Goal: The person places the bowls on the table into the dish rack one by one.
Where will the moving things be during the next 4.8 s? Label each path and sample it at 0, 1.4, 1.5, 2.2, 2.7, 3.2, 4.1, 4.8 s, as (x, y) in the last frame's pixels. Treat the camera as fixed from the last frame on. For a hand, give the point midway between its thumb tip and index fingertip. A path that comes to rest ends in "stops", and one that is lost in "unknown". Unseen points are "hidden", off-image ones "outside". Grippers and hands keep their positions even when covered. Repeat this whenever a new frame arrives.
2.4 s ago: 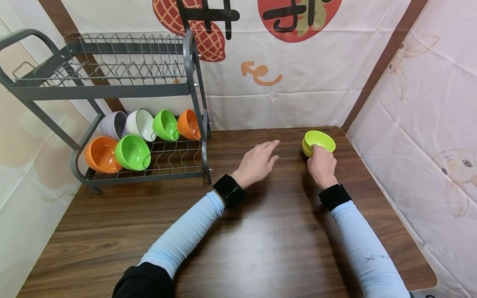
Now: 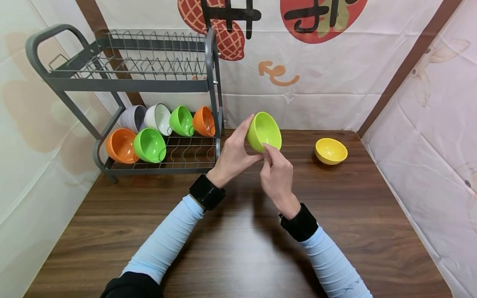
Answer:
lime green bowl: (264, 132) (174, 138) (171, 140) (175, 145) stops
left hand: (251, 136) (168, 139) (166, 142) (168, 147) (168, 147) (169, 147) (170, 139) (214, 154)
right hand: (254, 148) (207, 163) (207, 163) (206, 162) (206, 161) (206, 161) (207, 161) (224, 164)

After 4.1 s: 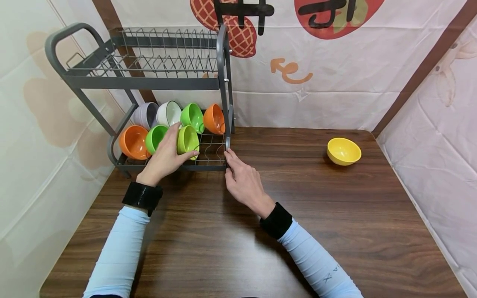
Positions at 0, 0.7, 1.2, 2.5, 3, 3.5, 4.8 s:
yellow bowl: (344, 151) (344, 151) (344, 151) (346, 151) (346, 155) (341, 152) (303, 148)
left hand: (181, 137) (225, 153) (255, 154) (288, 159) (290, 153) (287, 151) (271, 145)
right hand: (217, 160) (234, 163) (276, 150) (329, 163) (328, 165) (324, 164) (291, 163)

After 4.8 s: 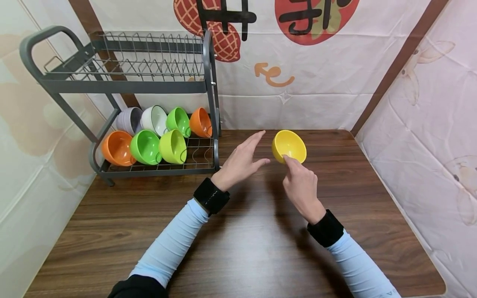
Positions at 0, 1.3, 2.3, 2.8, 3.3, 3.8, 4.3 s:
yellow bowl: (288, 147) (256, 143) (194, 142) (195, 146) (200, 147) stops
left hand: (258, 146) (247, 145) (193, 145) stops
right hand: (277, 162) (248, 159) (212, 167) stops

